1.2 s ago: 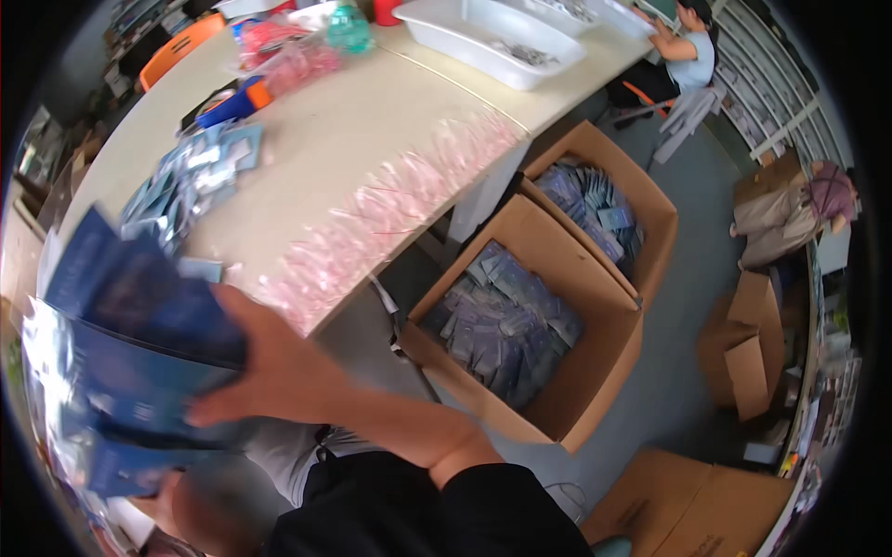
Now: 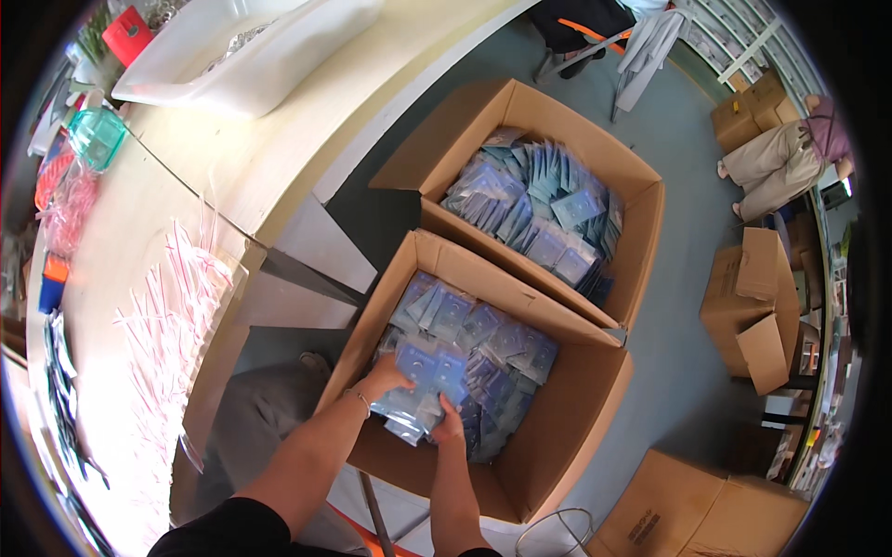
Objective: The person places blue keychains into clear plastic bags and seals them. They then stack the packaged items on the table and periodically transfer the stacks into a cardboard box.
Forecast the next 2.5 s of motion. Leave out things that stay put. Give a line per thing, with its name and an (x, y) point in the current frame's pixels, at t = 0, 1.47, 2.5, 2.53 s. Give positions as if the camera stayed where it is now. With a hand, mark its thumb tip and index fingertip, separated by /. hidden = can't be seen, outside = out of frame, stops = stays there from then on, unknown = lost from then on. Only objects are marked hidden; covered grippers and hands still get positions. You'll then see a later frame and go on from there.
left hand: (414, 388)/(416, 363) (289, 504)/(292, 499) (264, 523)/(267, 515) (261, 526)/(265, 518)
right hand: (441, 393)/(434, 385) (417, 327)/(439, 301) (362, 160)/(397, 189) (353, 158)/(391, 186)

